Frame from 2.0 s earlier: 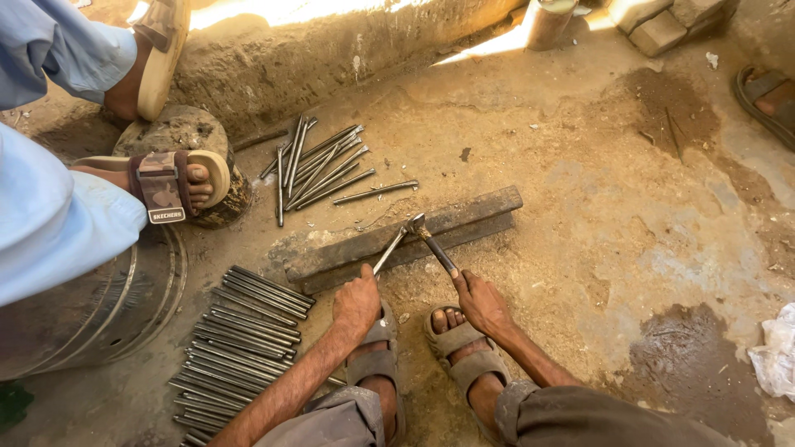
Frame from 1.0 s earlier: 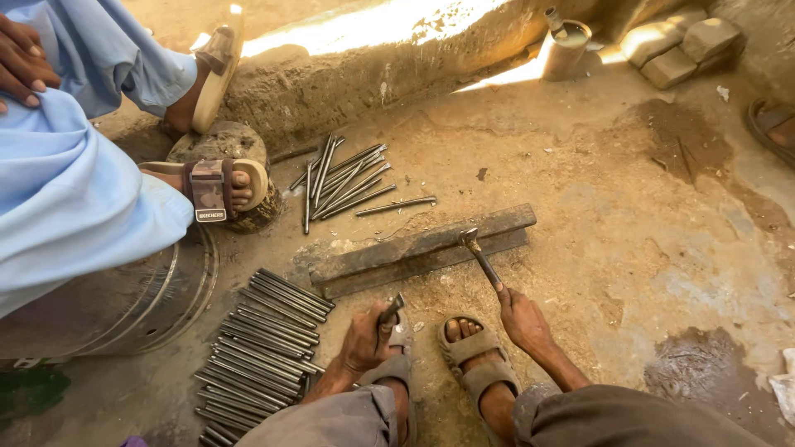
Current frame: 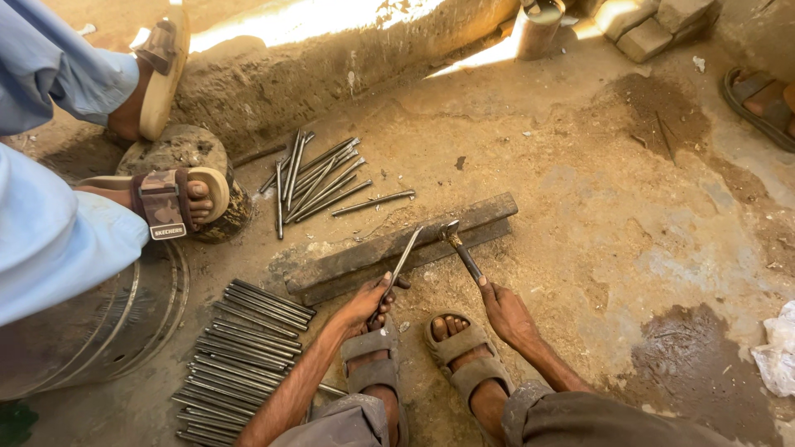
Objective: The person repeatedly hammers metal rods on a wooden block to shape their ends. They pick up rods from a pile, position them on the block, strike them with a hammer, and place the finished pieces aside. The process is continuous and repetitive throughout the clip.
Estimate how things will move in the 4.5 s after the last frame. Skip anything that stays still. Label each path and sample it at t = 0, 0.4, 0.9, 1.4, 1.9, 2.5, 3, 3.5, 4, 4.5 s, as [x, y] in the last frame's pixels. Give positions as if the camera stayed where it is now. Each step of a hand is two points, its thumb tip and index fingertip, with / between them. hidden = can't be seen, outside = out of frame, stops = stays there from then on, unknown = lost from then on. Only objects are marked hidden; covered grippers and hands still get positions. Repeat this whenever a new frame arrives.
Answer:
hammer with dark handle: [462, 251] [446, 247] [453, 205] [441, 216] [458, 215] [474, 253] [440, 250] [442, 244] [445, 259] [459, 253]
steel rod: [401, 262] [402, 260] [398, 255] [399, 255] [399, 257] [393, 261] [395, 259] [397, 256] [395, 263] [329, 199]
left hand: [388, 277]/[400, 286] [387, 283]/[391, 288] [382, 274]/[377, 271] [383, 274]/[378, 271] [383, 278]/[381, 276] [385, 285]/[373, 274] [369, 285]/[365, 280] [371, 285]/[367, 281] [378, 289]/[367, 285] [339, 225]/[300, 195]
right hand: [482, 281]/[488, 309] [473, 278]/[477, 302] [491, 256]/[486, 286] [478, 261]/[476, 284] [483, 260]/[481, 280] [495, 282]/[495, 299] [465, 274]/[467, 289] [465, 273]/[470, 299] [472, 287]/[474, 303] [480, 281]/[489, 310]

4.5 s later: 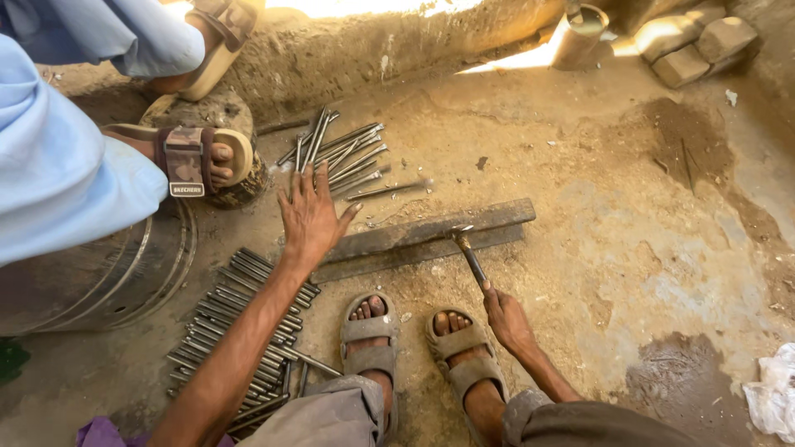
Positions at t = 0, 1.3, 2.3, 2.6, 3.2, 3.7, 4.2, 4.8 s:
steel rod: hidden [275, 292] [370, 255] [395, 271] [393, 267] [374, 205] [406, 252] [408, 257]
left hand: [356, 208]/[322, 173] [311, 281]/[304, 268] [355, 222]/[377, 231] [400, 247]/[405, 245] [397, 244]/[402, 246] [374, 209]/[379, 210] [402, 269]/[409, 266] [388, 275]/[411, 255]

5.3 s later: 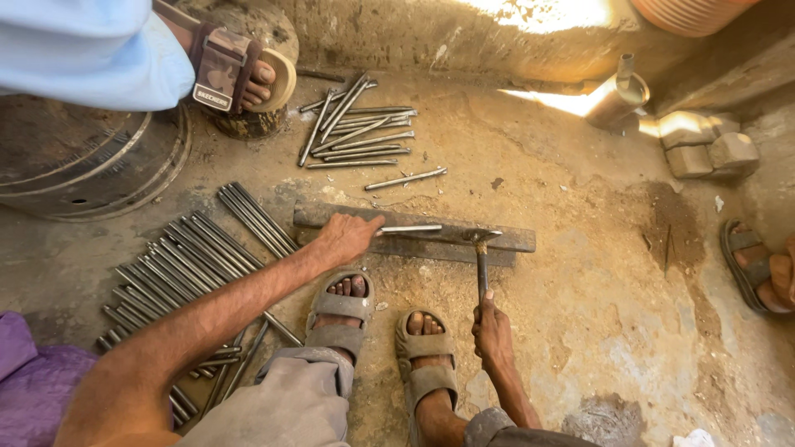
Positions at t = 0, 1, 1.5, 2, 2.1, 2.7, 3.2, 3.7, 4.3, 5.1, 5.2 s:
hammer with dark handle: [482, 261] [534, 284] [492, 256] [456, 247] [469, 240] [472, 252] [457, 253] [476, 262] [458, 253] [447, 259] [452, 255]
left hand: [364, 231]/[374, 221] [367, 242]/[372, 233] [365, 237]/[372, 232] [363, 239]/[369, 231] [365, 239]/[368, 234] [372, 242]/[371, 229] [367, 240]/[363, 238] [364, 240]/[360, 243] [365, 246]/[364, 243] [359, 251]/[360, 238] [359, 248]/[358, 236]
right hand: [490, 294]/[477, 321] [507, 293]/[480, 306] [492, 280]/[477, 298] [474, 276]/[465, 304] [479, 278]/[469, 308] [483, 287]/[473, 317] [473, 285]/[459, 311] [485, 288]/[470, 309] [476, 296]/[471, 326] [468, 287]/[458, 316] [466, 283]/[457, 314]

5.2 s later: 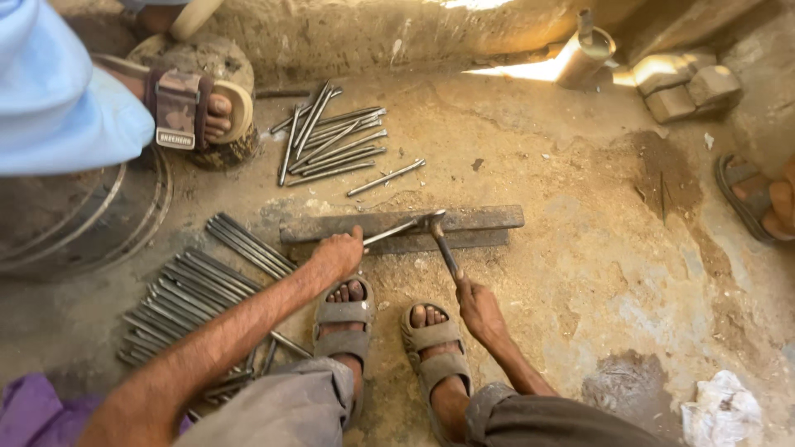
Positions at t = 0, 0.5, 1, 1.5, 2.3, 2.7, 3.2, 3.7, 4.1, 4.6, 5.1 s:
hammer with dark handle: [442, 242] [440, 239] [455, 237] [461, 247] [452, 251] [433, 248] [437, 253] [436, 239] [440, 248] [438, 231] [466, 201]
steel rod: [388, 232] [385, 236] [386, 240] [380, 251] [386, 242] [386, 242] [387, 243] [391, 234] [375, 284] [381, 243] [380, 243]
left hand: [353, 253]/[350, 241] [354, 254]/[350, 243] [356, 248]/[354, 238] [350, 270]/[353, 254] [372, 257]/[361, 254] [361, 261]/[360, 254] [361, 261]/[360, 255] [364, 251]/[361, 248] [367, 289]/[364, 290] [365, 257]/[353, 256] [361, 257]/[349, 256]
right hand: [460, 268]/[458, 298] [471, 258]/[465, 283] [471, 258]/[468, 288] [474, 273]/[476, 302] [467, 282]/[463, 300] [450, 275]/[451, 295] [464, 274]/[466, 290] [453, 272]/[460, 292] [453, 274]/[458, 301] [456, 271]/[454, 293] [472, 264]/[459, 285]

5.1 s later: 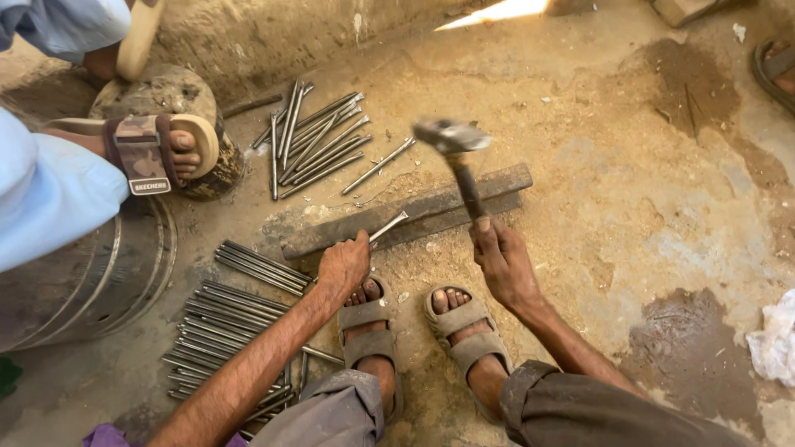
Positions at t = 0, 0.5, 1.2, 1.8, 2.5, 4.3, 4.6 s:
hammer with dark handle: [460, 168] [427, 224] [427, 222] [431, 220] [465, 215] hidden [460, 210]
steel rod: [385, 228] [378, 233] [373, 274] [387, 229] [383, 249] hidden hidden
left hand: [368, 247]/[357, 248] [362, 244]/[353, 243] [372, 276]/[370, 278] [373, 251]/[359, 235] [375, 257]/[383, 262] unknown
right hand: [478, 233]/[471, 257] [450, 247]/[462, 266] [447, 249]/[458, 275] [451, 252]/[456, 281] [478, 248]/[474, 279] unknown

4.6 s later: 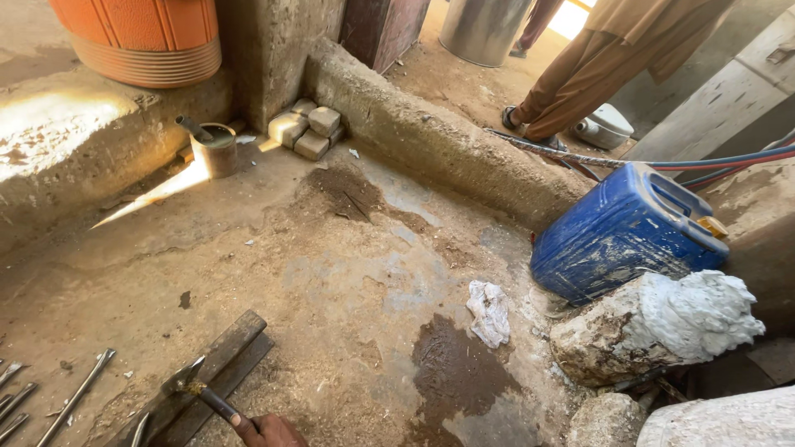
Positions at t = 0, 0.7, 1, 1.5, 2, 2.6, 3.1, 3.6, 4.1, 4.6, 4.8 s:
hammer with dark handle: [205, 394] [206, 393] [198, 407] [203, 406] [232, 373] [203, 374] [235, 387] [202, 376] [205, 395] [208, 380] [208, 393]
steel rod: hidden outside outside outside outside outside outside outside stops
right hand: [235, 414]/outside [246, 414]/[265, 431] [238, 421]/[260, 433] [244, 421]/[261, 438] [244, 411]/[251, 423] [243, 402]/[260, 423] [267, 407]/[285, 426] [244, 407]/[254, 428] [231, 413]/[248, 424] [252, 407]/[267, 422] [247, 400]/[262, 404]

